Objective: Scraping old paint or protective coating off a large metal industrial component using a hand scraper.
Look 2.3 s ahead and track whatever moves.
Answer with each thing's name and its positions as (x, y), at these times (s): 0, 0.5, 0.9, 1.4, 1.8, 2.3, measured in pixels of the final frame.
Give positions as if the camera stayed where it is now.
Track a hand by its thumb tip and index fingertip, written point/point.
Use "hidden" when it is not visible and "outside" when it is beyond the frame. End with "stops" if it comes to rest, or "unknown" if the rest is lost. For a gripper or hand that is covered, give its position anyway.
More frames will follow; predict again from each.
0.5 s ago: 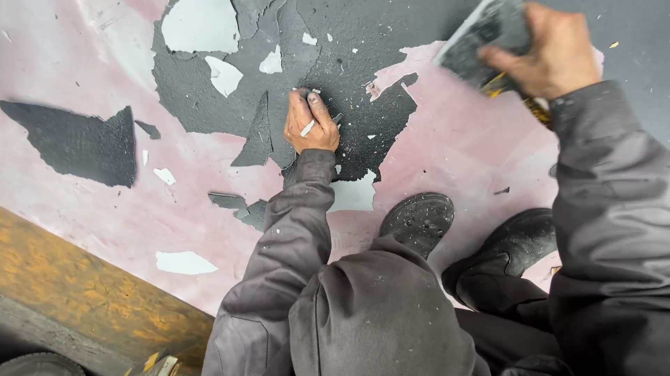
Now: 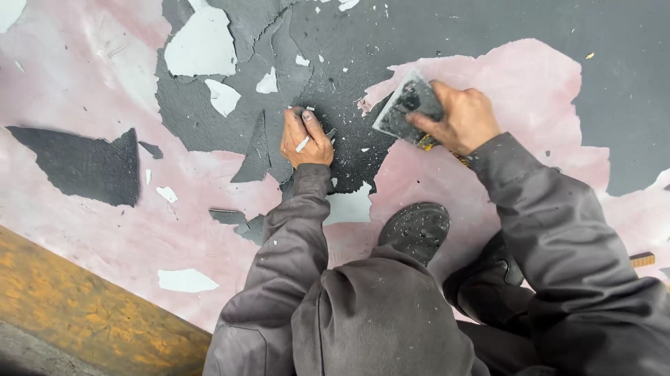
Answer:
wide metal scraper with yellow and black handle: (412, 111) (421, 98) (417, 102) (437, 96) (409, 104) (455, 110)
right hand: (417, 115)/(440, 93) (437, 98)/(449, 86) (420, 102)/(439, 79) (448, 88)/(457, 79) (412, 111)/(433, 84) (452, 110)/(471, 94)

